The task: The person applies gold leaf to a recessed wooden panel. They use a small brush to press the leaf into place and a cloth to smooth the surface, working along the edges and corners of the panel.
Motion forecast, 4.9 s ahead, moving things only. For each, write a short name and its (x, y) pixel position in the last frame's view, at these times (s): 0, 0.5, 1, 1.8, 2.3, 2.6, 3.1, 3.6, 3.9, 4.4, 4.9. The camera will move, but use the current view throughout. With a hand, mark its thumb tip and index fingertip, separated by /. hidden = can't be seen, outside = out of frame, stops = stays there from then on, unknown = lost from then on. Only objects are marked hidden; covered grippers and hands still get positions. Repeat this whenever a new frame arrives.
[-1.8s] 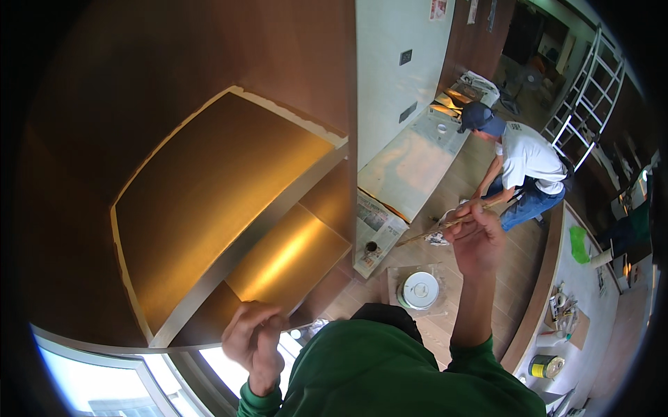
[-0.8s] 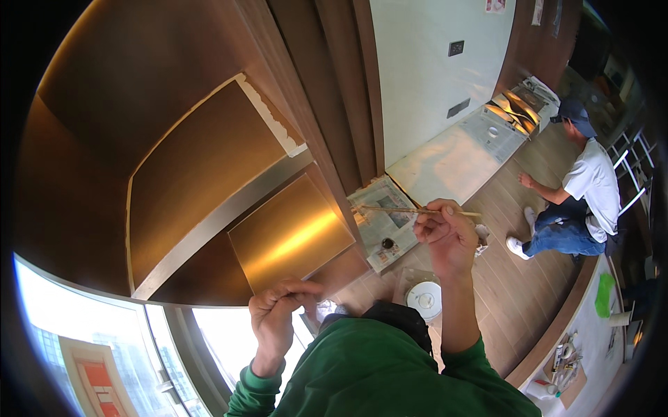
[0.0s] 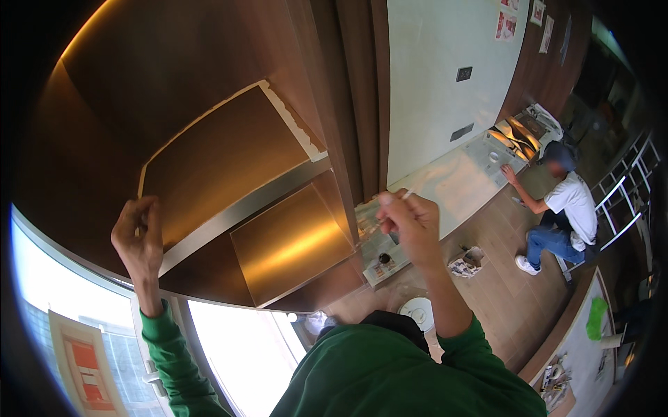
thin wooden paintbrush: (390, 208) (325, 212) (373, 222) (385, 250) (385, 250) (386, 254) (386, 251) (395, 248) (373, 250) (330, 222) (373, 230)
left hand: (151, 206)/(153, 201) (160, 199)/(158, 197) (159, 199)/(158, 199) (311, 163)/(274, 95) (305, 155)/(307, 96) (311, 152)/(319, 104) (309, 157)/(325, 111) (286, 148)/(293, 108) (181, 159)/(171, 126) (155, 197)/(140, 176) (180, 291)/(181, 290)
right hand: (383, 198)/(372, 196) (319, 206)/(333, 160) (371, 205)/(361, 197) (380, 239)/(370, 238) (381, 243)/(371, 242) (379, 247)/(369, 248) (380, 242)/(370, 243) (387, 241)/(378, 236) (369, 237)/(366, 207) (328, 210)/(333, 161) (363, 218)/(349, 203)

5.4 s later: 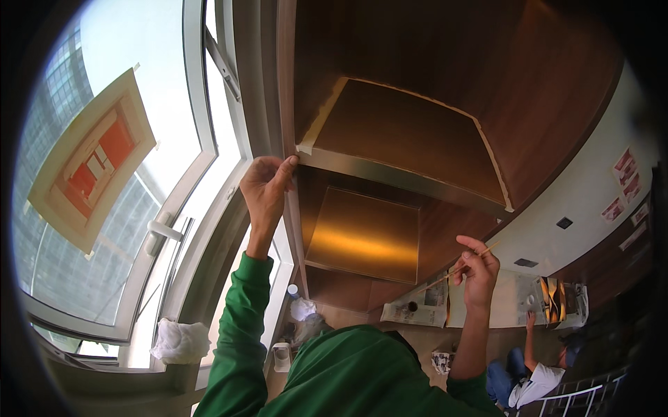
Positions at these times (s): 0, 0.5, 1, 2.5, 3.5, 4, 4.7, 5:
thin wooden paintbrush: (467, 265) (491, 266) (489, 235) outside outside stops
left hand: (291, 159)/(286, 165) (275, 191)/(272, 181) (289, 172)/(302, 160) (369, 158)/(389, 145) (377, 166)/(392, 146) (378, 167)/(392, 147) (371, 171)/(388, 151) (378, 166)/(396, 145)
right hand: (466, 253)/(459, 239) (491, 257)/(481, 246) (519, 234)/(502, 226) outside outside outside outside outside

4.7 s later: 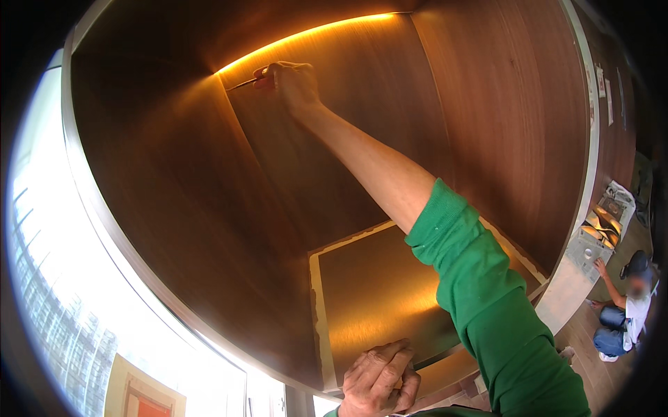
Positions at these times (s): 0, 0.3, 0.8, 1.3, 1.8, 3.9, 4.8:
thin wooden paintbrush: (265, 76) (263, 79) (262, 65) (254, 60) (259, 63) (266, 77) (618, 178)
left hand: (402, 363)/(408, 348) (407, 358)/(414, 343) (406, 358)/(413, 345) (403, 364)/(408, 351) (404, 365)/(411, 351) (403, 359)/(413, 344) (387, 336)/(397, 323)
right hand: (271, 71)/(258, 75) (266, 72)/(254, 78) (267, 58)/(255, 63) (255, 54)/(244, 61) (261, 54)/(248, 60) (263, 73)/(252, 81) unknown

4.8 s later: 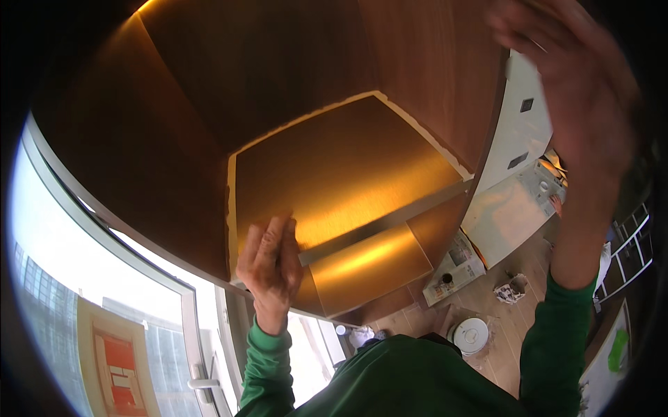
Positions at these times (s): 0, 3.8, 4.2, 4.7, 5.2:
thin wooden paintbrush: (532, 42) (522, 307) (533, 310) (538, 297) (539, 219)
right hand: (602, 51)/outside (534, 311)/(527, 304) (542, 313)/(535, 307) (546, 299)/(539, 292) (580, 227)/(564, 218)

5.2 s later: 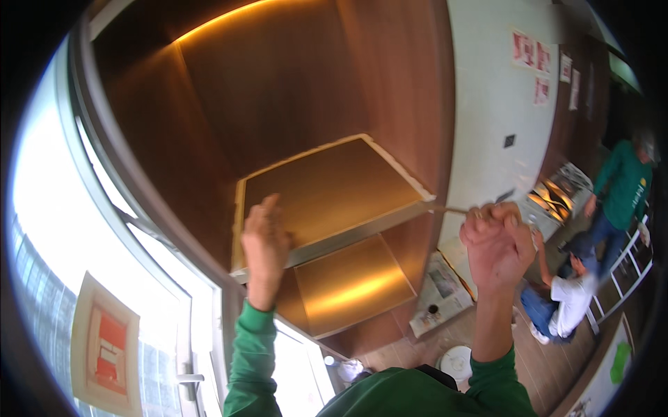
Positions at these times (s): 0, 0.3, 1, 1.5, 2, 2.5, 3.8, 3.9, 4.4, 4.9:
thin wooden paintbrush: (475, 215) (293, 77) (229, 82) (217, 70) (219, 81) (215, 87) (220, 102) (221, 105) (231, 121) (237, 137)
left hand: (272, 214)/(274, 194) (264, 223)/(266, 204) (268, 224)/(272, 212) (262, 228)/(264, 215) (264, 233)/(263, 216) (260, 226)/(261, 216) (262, 225)/(262, 215) stops
right hand: (517, 217)/(496, 210) (319, 65)/(290, 68) (227, 78)/(219, 86) (217, 67)/(207, 74) (217, 78)/(209, 85) (215, 85)/(207, 91) (217, 101)/(211, 107) (217, 104)/(213, 111) (223, 123)/(221, 129) (231, 140)/(229, 145)

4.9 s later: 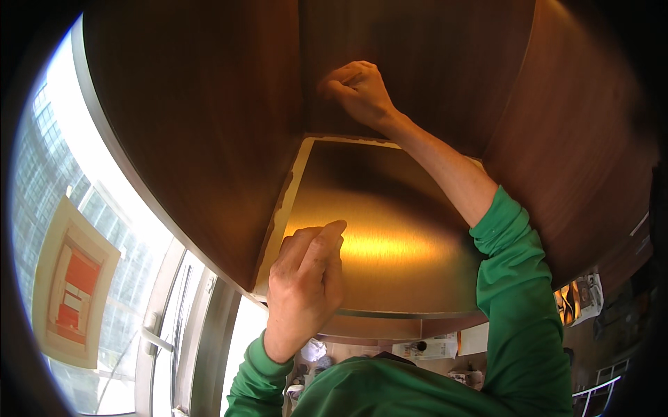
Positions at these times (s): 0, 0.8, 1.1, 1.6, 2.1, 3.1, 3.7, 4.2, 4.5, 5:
thin wooden paintbrush: (338, 82) (335, 111) (335, 110) (336, 111) (336, 99) (346, 14) outside outside outside outside
right hand: (328, 82)/(322, 86) (325, 114)/(322, 121) (324, 114)/(322, 122) (323, 115)/(319, 120) (328, 96)/(319, 101) (340, 12)/(323, 18) outside outside outside outside

